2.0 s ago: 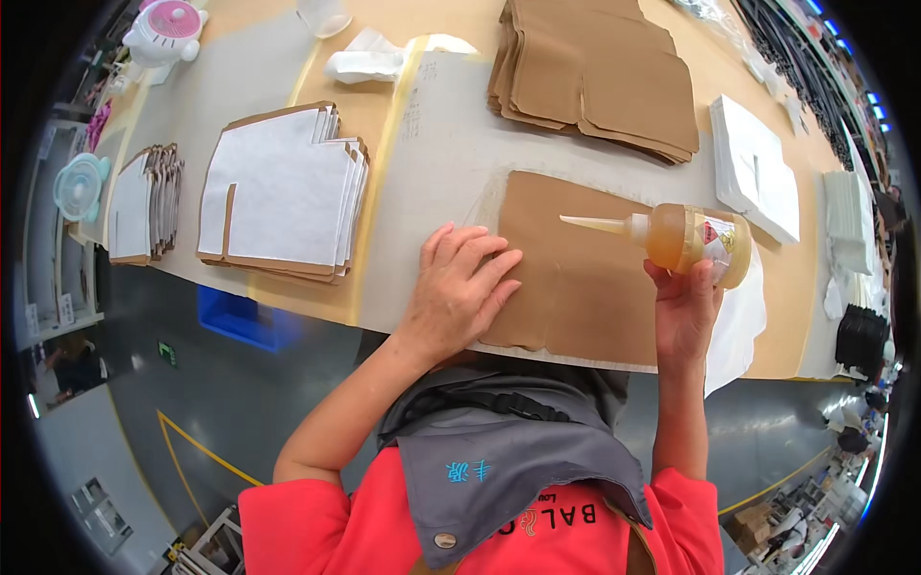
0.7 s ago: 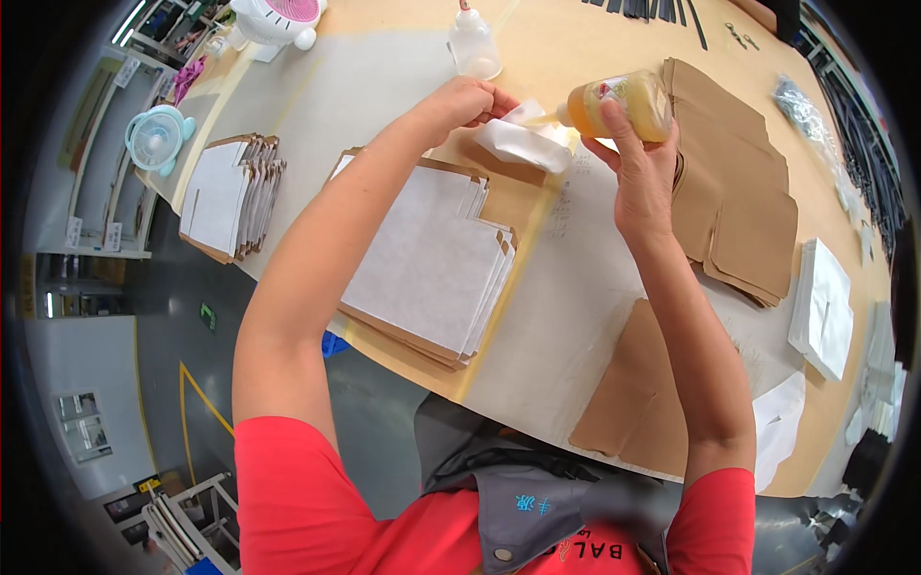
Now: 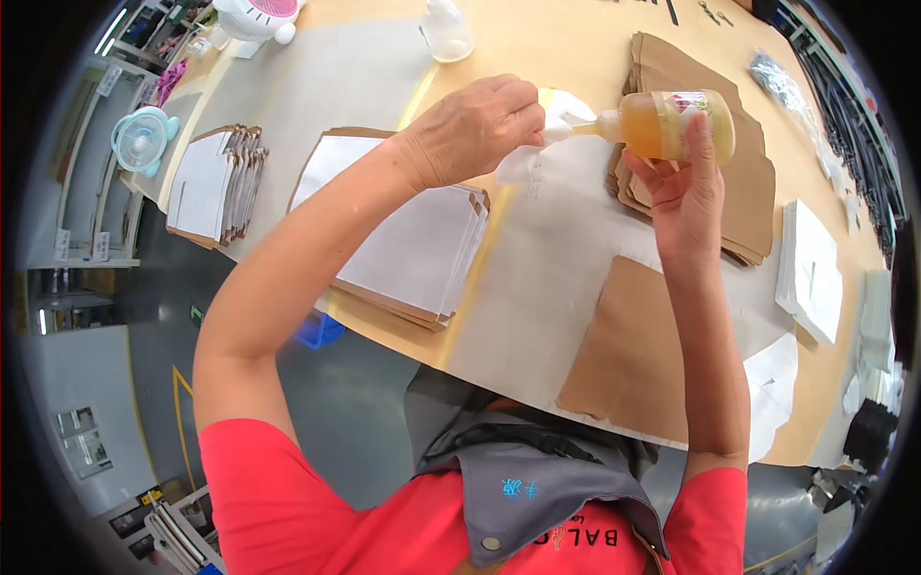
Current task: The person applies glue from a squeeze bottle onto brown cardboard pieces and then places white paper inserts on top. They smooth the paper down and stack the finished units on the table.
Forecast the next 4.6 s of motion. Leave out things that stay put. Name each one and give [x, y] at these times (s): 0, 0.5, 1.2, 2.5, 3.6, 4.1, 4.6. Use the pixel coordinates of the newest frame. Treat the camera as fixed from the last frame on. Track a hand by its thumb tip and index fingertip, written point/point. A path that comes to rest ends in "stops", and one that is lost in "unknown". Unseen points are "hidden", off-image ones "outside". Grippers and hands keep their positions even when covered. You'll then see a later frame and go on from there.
amber glue squeeze bottle: [669, 125] [766, 257] [705, 343] [717, 379] [763, 396] [754, 422] [767, 432]
crumpled white tissue: [530, 148] [511, 132] [490, 102] stops
left hand: [534, 136]/[523, 127] [504, 121]/[509, 114] [540, 333]/[549, 318] [539, 335]/[547, 325] [527, 331]/[537, 323] [531, 329]/[540, 322] [524, 325]/[534, 319]
right hand: [700, 117]/[670, 109] [797, 270]/[771, 238] [663, 394]/[748, 319] [663, 423]/[750, 376] [749, 418]/[793, 390] [728, 449]/[785, 416] [760, 448]/[794, 427]

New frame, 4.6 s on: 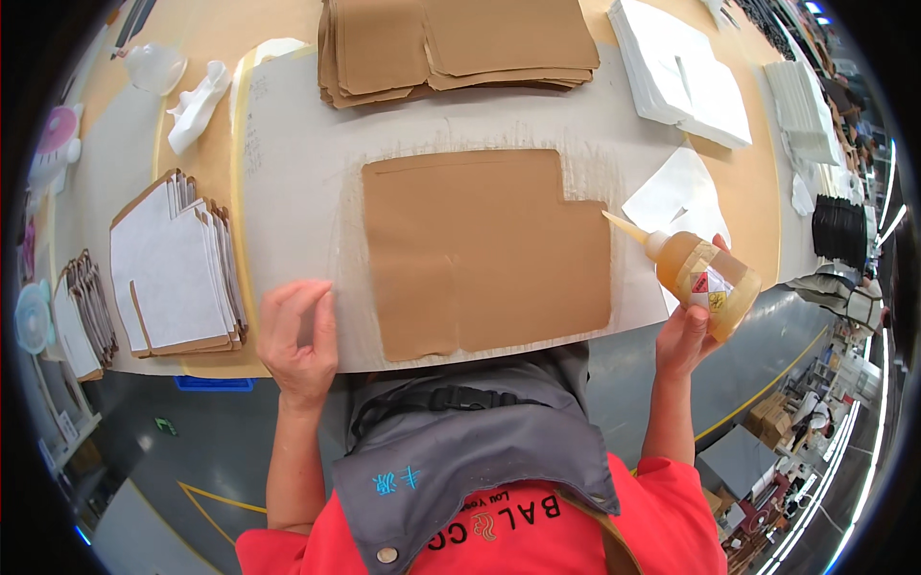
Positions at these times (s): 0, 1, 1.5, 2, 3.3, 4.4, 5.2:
amber glue squeeze bottle: [702, 280] [696, 360] [682, 358] [642, 357] [556, 322] [607, 357] [626, 267]
right hand: [698, 309]/[742, 260] [698, 388]/[729, 337] [702, 381]/[700, 333] [668, 383]/[663, 324] [509, 393]/[617, 274] [592, 416]/[659, 305] [663, 306]/[649, 217]

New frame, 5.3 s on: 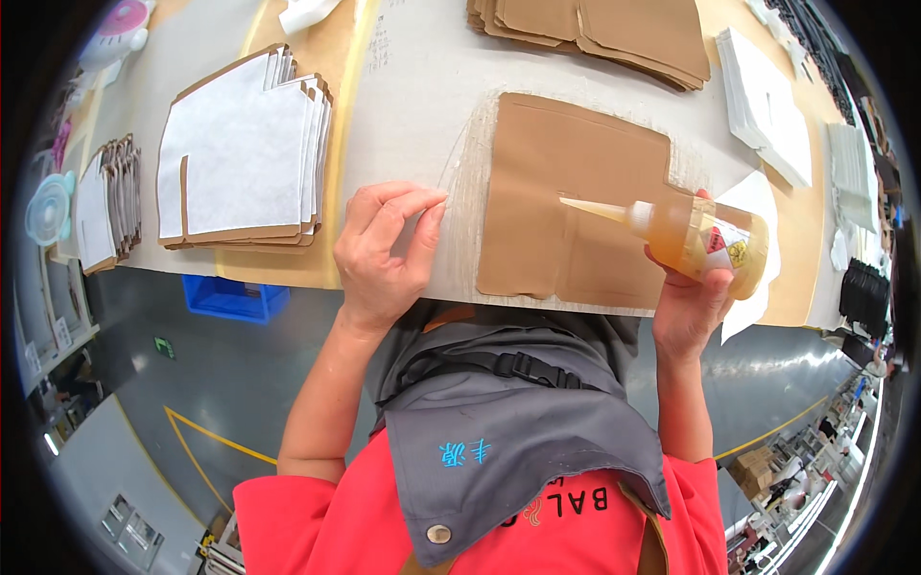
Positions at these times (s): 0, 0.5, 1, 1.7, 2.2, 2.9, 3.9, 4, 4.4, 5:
amber glue squeeze bottle: [704, 243] [692, 261] [680, 305] [664, 262] [659, 117] [652, 184] [670, 320] [737, 294] [809, 255] [801, 255]
white slotted paper insert: [753, 208] [753, 208] [753, 208] [753, 208] [753, 208] [753, 208] [753, 208] [753, 208] [753, 208] [756, 258]
left hand: [429, 205]/[433, 194] [435, 209]/[437, 197] [434, 204]/[436, 194] [433, 204]/[437, 195] [441, 213]/[441, 200] [439, 209]/[440, 200] [437, 204]/[441, 196] [431, 205]/[436, 194] [398, 203]/[408, 192] [380, 198]/[384, 186]
right hand: [731, 274]/[729, 206] [717, 291]/[728, 221] [699, 342]/[713, 257] [711, 287]/[677, 222] [697, 132]/[675, 96] [697, 198]/[680, 141] [685, 379]/[716, 267] [782, 328]/[757, 262] [802, 235]/[807, 245] [743, 178]/[751, 179]

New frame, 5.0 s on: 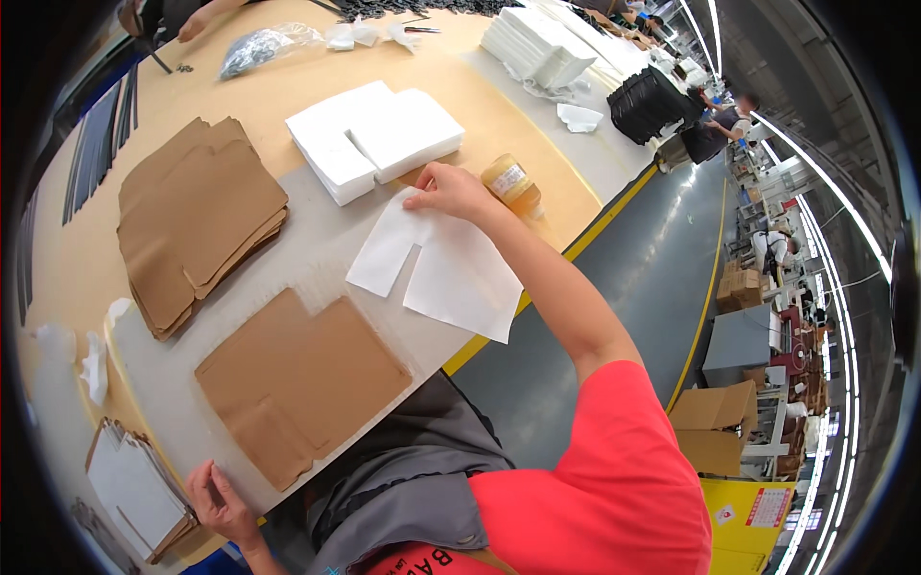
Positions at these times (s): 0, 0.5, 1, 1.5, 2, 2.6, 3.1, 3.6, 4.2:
white slotted paper insert: [446, 262] [445, 273] [479, 292] [452, 329] [258, 406] [291, 397] [286, 382] [288, 381] [281, 385]
left hand: [212, 472]/[208, 463] [294, 338]/[269, 283] [438, 281]/[448, 256] [381, 306]/[410, 293] [188, 442]/[204, 399] [235, 421]/[251, 396] [226, 399]/[249, 379] [230, 400]/[252, 378] [233, 404]/[243, 381]
right hand: [409, 203]/[424, 188] [440, 217]/[438, 209] [470, 260]/[462, 251] [537, 267]/[527, 229] [362, 367]/[348, 354] [374, 357]/[366, 342] [368, 341]/[363, 324] stops

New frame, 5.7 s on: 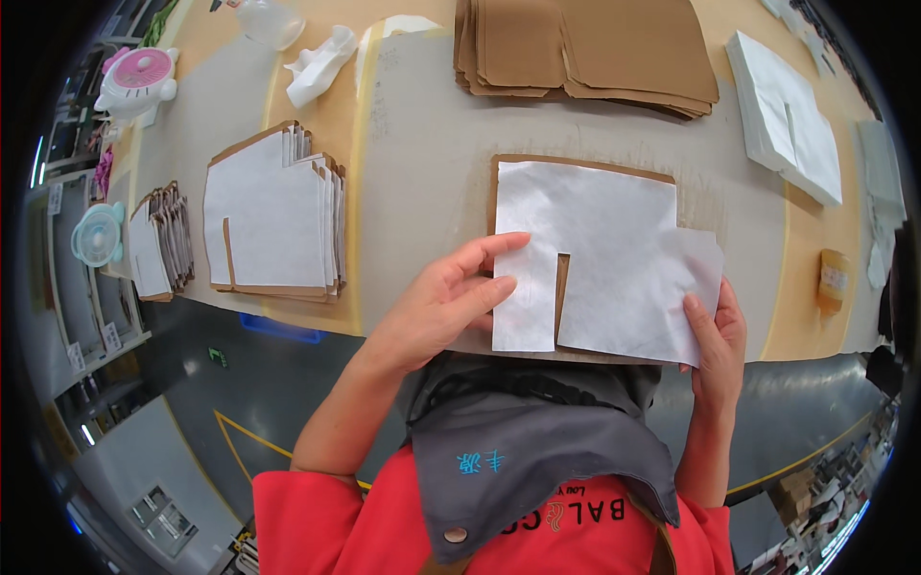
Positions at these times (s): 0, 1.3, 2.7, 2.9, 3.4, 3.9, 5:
left hand: [512, 283]/[523, 240] [541, 320]/[584, 303] [646, 308]/[681, 292] [637, 343]/[669, 336] [483, 334]/[521, 322] [549, 285]/[577, 239] [516, 345]/[501, 268]
right hand: [692, 293]/[690, 264] [692, 293]/[704, 263] [716, 326]/[743, 294] [719, 332]/[745, 302] [606, 364]/[607, 336] [596, 316]/[622, 247] [660, 197]/[672, 157]

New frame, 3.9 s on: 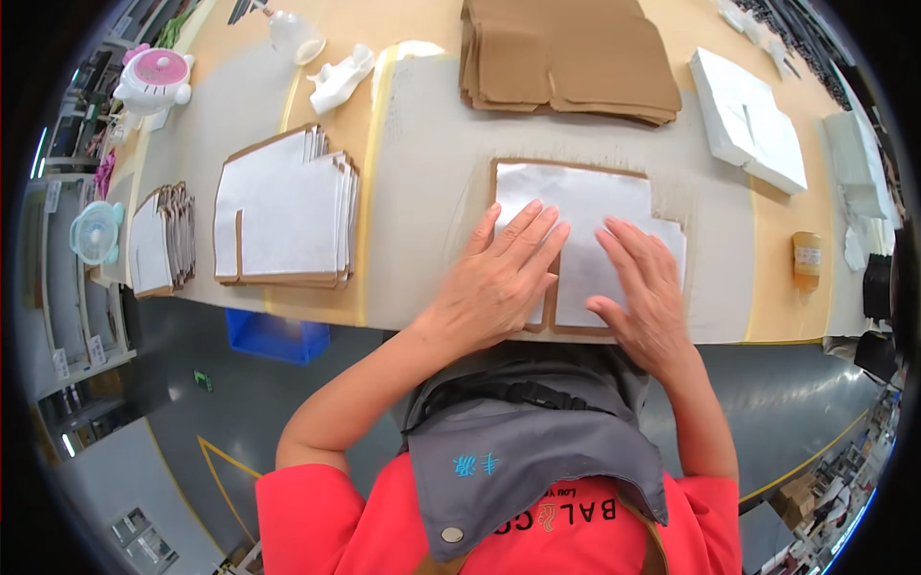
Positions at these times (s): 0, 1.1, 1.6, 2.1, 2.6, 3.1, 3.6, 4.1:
brown notched cardboard piece: [553, 295] [553, 295] [545, 279] [547, 282] [292, 278] [240, 244] stops
white slotted paper insert: [583, 247] [583, 247] [585, 248] [585, 252] [320, 228] [273, 212] stops
brown notched cardboard piece: [573, 60] [573, 60] [573, 60] [573, 60] [573, 60] [573, 60] [560, 42] [595, 29]
left hand: [541, 276]/[565, 230] [512, 337]/[497, 263] [505, 290]/[476, 223] [538, 210]/[500, 142] [250, 264]/[245, 222] [236, 224]/[223, 201] [376, 129]/[381, 110] [565, 7]/outside
right hand: [586, 300]/[604, 234] [636, 196]/[643, 161] [631, 197]/[644, 181] [649, 212]/[660, 203] [377, 131]/[391, 114] [487, 99]/[493, 82] [530, 78]/[532, 74] [617, 92]/[630, 69]

